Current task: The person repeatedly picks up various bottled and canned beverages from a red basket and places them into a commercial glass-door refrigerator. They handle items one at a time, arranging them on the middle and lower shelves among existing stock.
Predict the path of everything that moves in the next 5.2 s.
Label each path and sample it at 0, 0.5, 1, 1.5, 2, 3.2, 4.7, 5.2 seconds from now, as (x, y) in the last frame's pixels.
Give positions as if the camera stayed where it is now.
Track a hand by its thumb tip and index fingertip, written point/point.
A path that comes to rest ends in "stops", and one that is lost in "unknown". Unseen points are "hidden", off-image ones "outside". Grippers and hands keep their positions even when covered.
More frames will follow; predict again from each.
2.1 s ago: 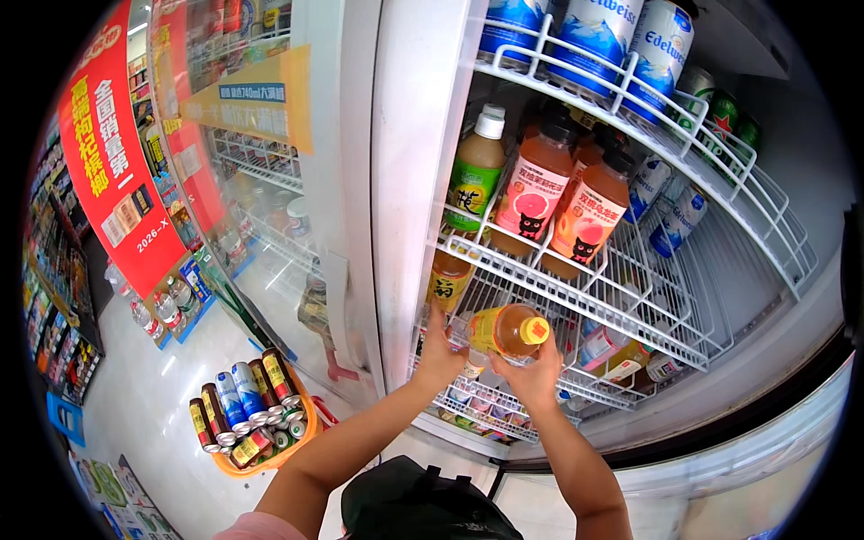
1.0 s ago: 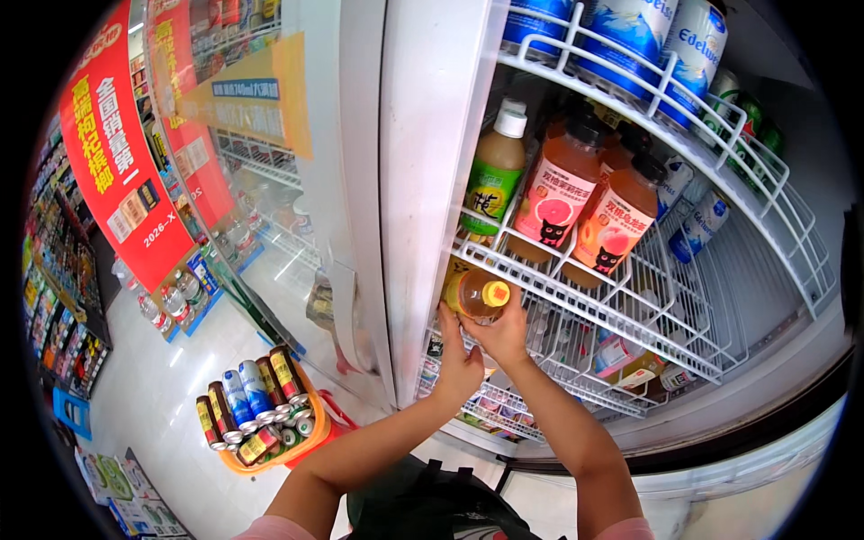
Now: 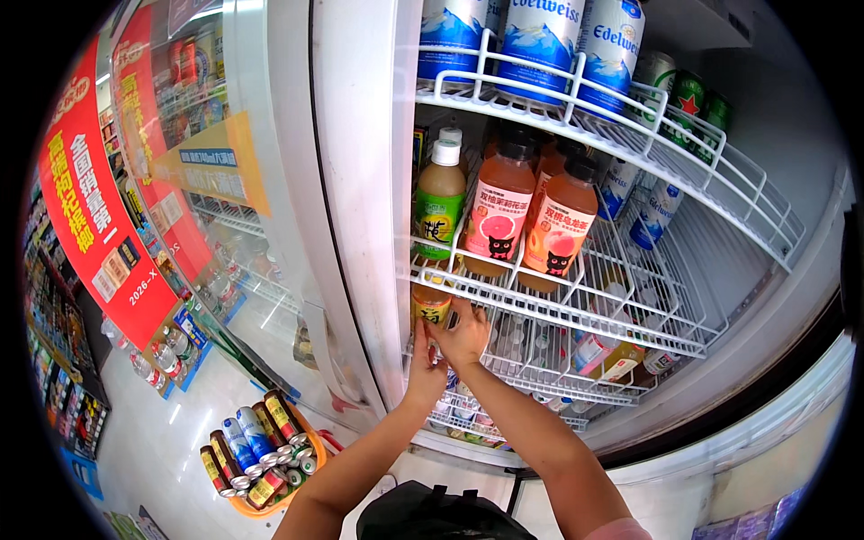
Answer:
orange-label peach oolong bottle: (560, 227) (560, 227) (560, 227) (560, 214) (584, 252) (474, 316) hidden hidden
orange-label peach oolong bottle: (551, 167) (551, 167) (551, 167) (551, 167) (551, 167) (551, 167) (553, 193) (544, 200)
left hand: (445, 364)/(419, 319) (478, 348)/(468, 291) (550, 285)/(538, 210) (557, 292)/(536, 212) (548, 347)/(547, 254) (473, 377)/(455, 325) (554, 272)/(534, 197) (554, 285)/(535, 202)
right hand: (429, 324)/(451, 303) (486, 349)/(497, 323) (603, 215)/(581, 216) (547, 250)/(574, 213) (560, 297)/(617, 238) (469, 330)/(492, 300) (538, 216)/(569, 198) (538, 229)/(568, 187)

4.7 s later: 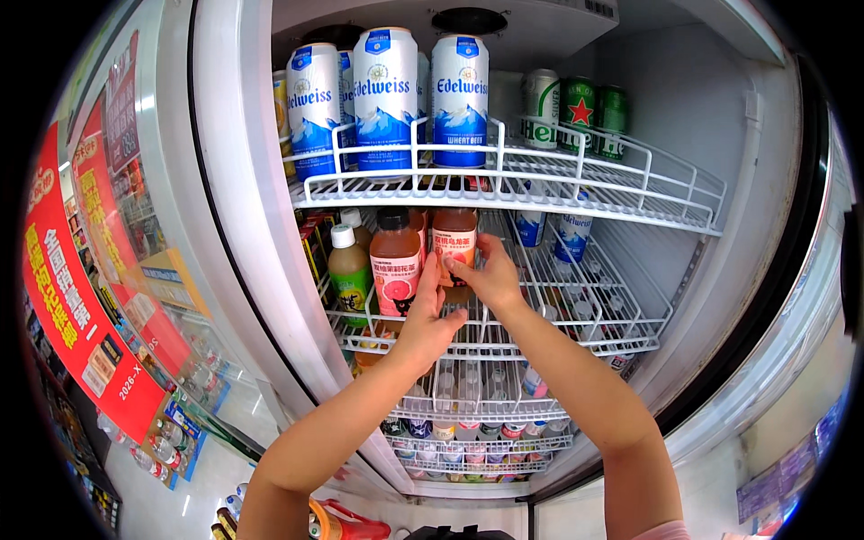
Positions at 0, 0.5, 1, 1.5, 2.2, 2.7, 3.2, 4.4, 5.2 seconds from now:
orange-label peach oolong bottle: (455, 243) (445, 253) (501, 363) (434, 385) (420, 368) (423, 355) (395, 368) stops
orange-label peach oolong bottle: hidden (460, 230) (460, 230) (460, 230) (460, 230) (460, 230) (460, 230) (455, 233) (492, 278)
left hand: (465, 316)/(434, 253) (467, 327)/(432, 258) (472, 426)/(435, 359) (436, 441)/(402, 392) (439, 422)/(410, 380) (442, 401)/(418, 361) (451, 402)/(427, 334) (467, 275)/(428, 235) (475, 346)/(440, 278)
right hand: (448, 267)/(479, 241) (448, 279)/(470, 233) (479, 377)/(512, 330) (433, 405)/(446, 366) (422, 389)/(444, 354) (427, 375)/(448, 343) (455, 373)/(460, 351) (450, 253)/(476, 221) (471, 322)/(490, 268)

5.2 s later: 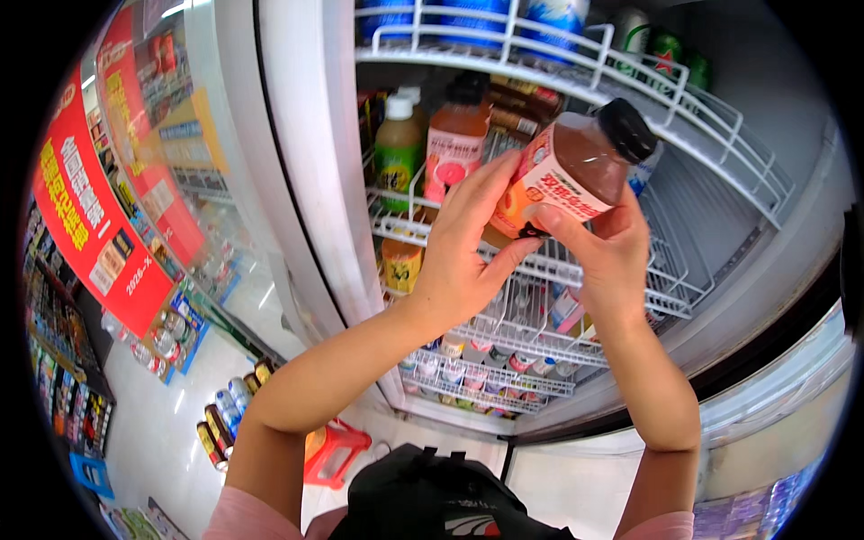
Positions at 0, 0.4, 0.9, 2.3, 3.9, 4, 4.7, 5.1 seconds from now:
orange-label peach oolong bottle: (567, 175) (461, 285) (452, 273) (442, 277) stops
pink-label grapefruit tea bottle: (455, 146) (455, 146) (455, 146) (458, 147) (498, 293) (497, 291) (483, 285) (484, 274)
left hand: (530, 248)/(513, 159) (451, 317)/(427, 275) (439, 307)/(423, 271) (453, 195)/(424, 133) (479, 354)/(472, 288) (480, 350)/(471, 285) (486, 327)/(467, 268) (486, 326)/(465, 266)
right hand: (538, 215)/(567, 164) (448, 316)/(474, 263) (443, 292)/(469, 253) (454, 174)/(489, 147) (486, 312)/(517, 276) (485, 311)/(516, 275) (480, 288)/(510, 263) (477, 290)/(501, 274)

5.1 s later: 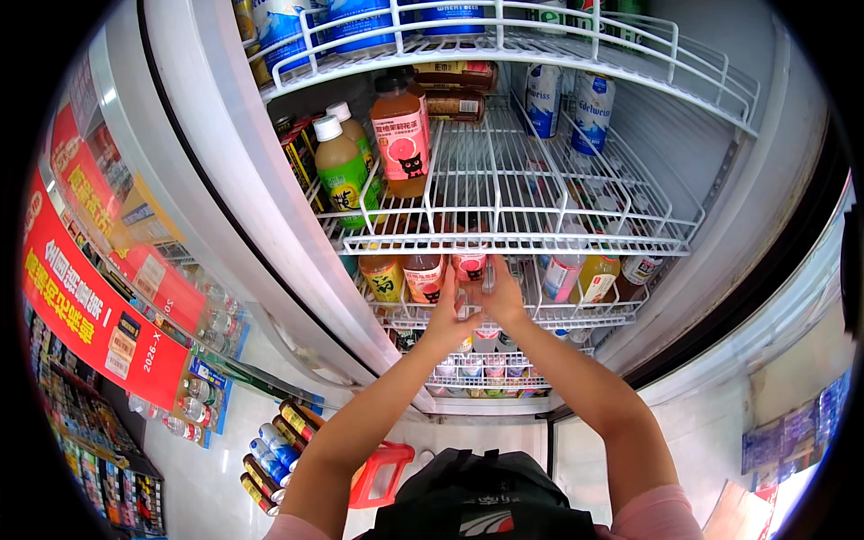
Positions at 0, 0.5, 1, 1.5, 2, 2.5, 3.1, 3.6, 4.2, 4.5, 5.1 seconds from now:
pink-label grapefruit tea bottle: (401, 139) (401, 139) (406, 134) (409, 132) (405, 135) (457, 263) (477, 277) (465, 272) (458, 264) stops
left hand: (484, 316)/(449, 261) (420, 219)/(373, 155) (422, 178)/(376, 138) (425, 173)/(383, 137) (425, 205)/(382, 148) (443, 348)/(443, 268) (471, 345)/(460, 286) (476, 329)/(456, 274) (473, 324)/(458, 272) (441, 289)/(430, 234) (415, 140)/(382, 120)
right hand: (468, 282)/(488, 260) (465, 229)/(471, 186) (423, 166)/(449, 114) (415, 163)/(441, 122) (418, 170)/(435, 120) (487, 289)/(513, 223) (478, 299)/(498, 257) (469, 285)/(492, 256) (477, 286)/(494, 254) (479, 273)/(482, 252) (423, 139)/(435, 114)

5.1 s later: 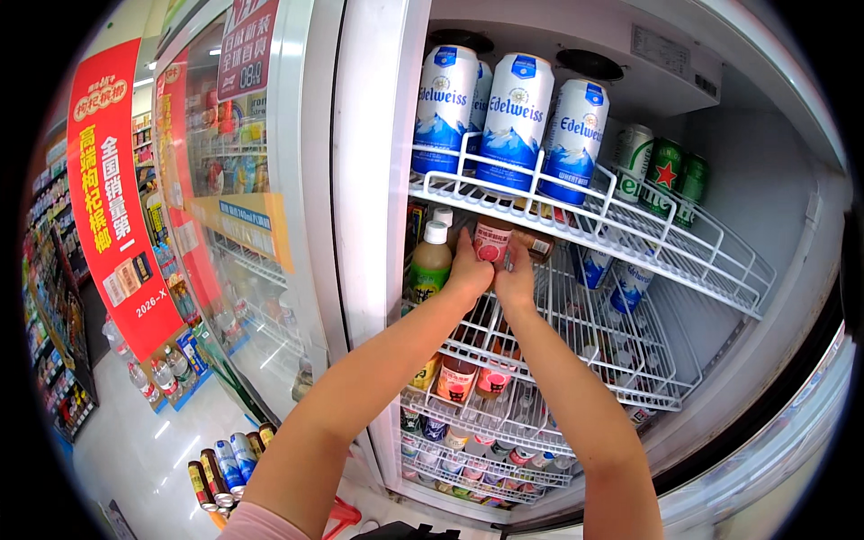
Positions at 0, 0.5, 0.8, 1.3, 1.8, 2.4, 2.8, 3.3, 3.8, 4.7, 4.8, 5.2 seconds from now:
pink-label grapefruit tea bottle: (491, 243) (489, 241) (495, 252) (516, 278) (518, 400) (507, 389) (496, 389) stops
green-label white-capped bottle: (429, 266) (429, 266) (429, 266) (429, 266) (429, 266) (429, 266) (429, 266) (429, 266) (433, 261) (467, 258) (477, 281) (524, 419)
left hand: (490, 260)/(467, 229) (485, 266)/(481, 236) (485, 286)/(467, 237) (478, 322)/(481, 257) (499, 430)/(495, 381) (487, 404)/(488, 373) (478, 409)/(481, 378) (476, 412)/(472, 376) (450, 287)/(418, 246) (473, 319)/(434, 247) (467, 346)/(441, 269) (504, 476)/(503, 405)
right hand: (495, 260)/(511, 240) (491, 263)/(520, 240) (484, 273)/(518, 242) (488, 304)/(528, 261) (501, 426)/(534, 386) (492, 405)/(519, 378) (489, 398)/(518, 378) (489, 414)/(510, 394) (452, 291)/(468, 260) (439, 286)/(469, 255) (443, 309)/(478, 273) (498, 435)/(541, 400)

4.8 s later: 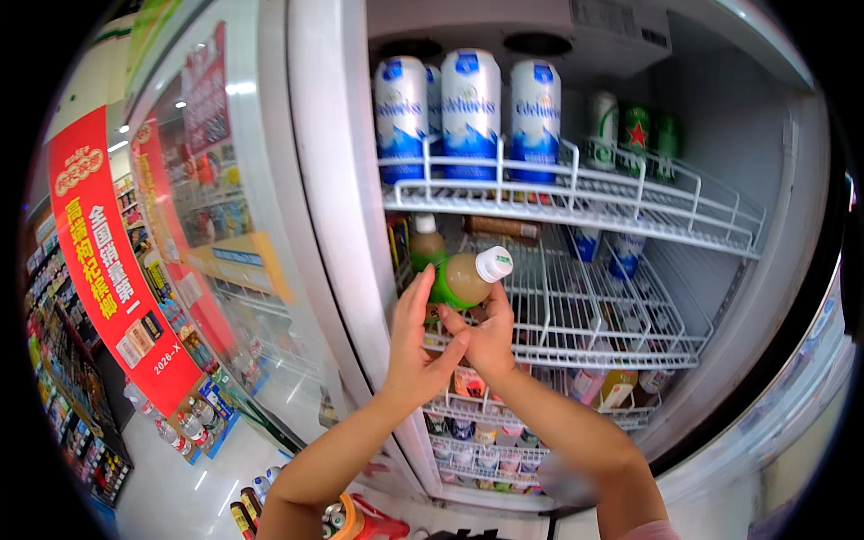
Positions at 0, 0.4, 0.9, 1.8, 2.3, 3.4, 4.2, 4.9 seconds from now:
green-label white-capped bottle: (466, 279) (539, 403) (556, 380) (547, 389) stops
green-label white-capped bottle: (427, 244) (427, 244) (427, 244) (427, 244) (432, 249) (439, 250) (572, 392) (549, 376)
left hand: (469, 342)/(430, 275) (533, 463)/(518, 394) (544, 430)/(534, 378) (525, 445)/(535, 396) (453, 273)/(420, 240) (447, 295)/(414, 243) (549, 443)/(549, 386) (538, 428)/(531, 380)
right hand: (441, 312)/(468, 272) (520, 424)/(555, 382) (543, 397)/(570, 366) (528, 427)/(548, 402) (466, 274)/(476, 241) (440, 270)/(456, 230) (559, 413)/(585, 379) (541, 393)/(565, 371)

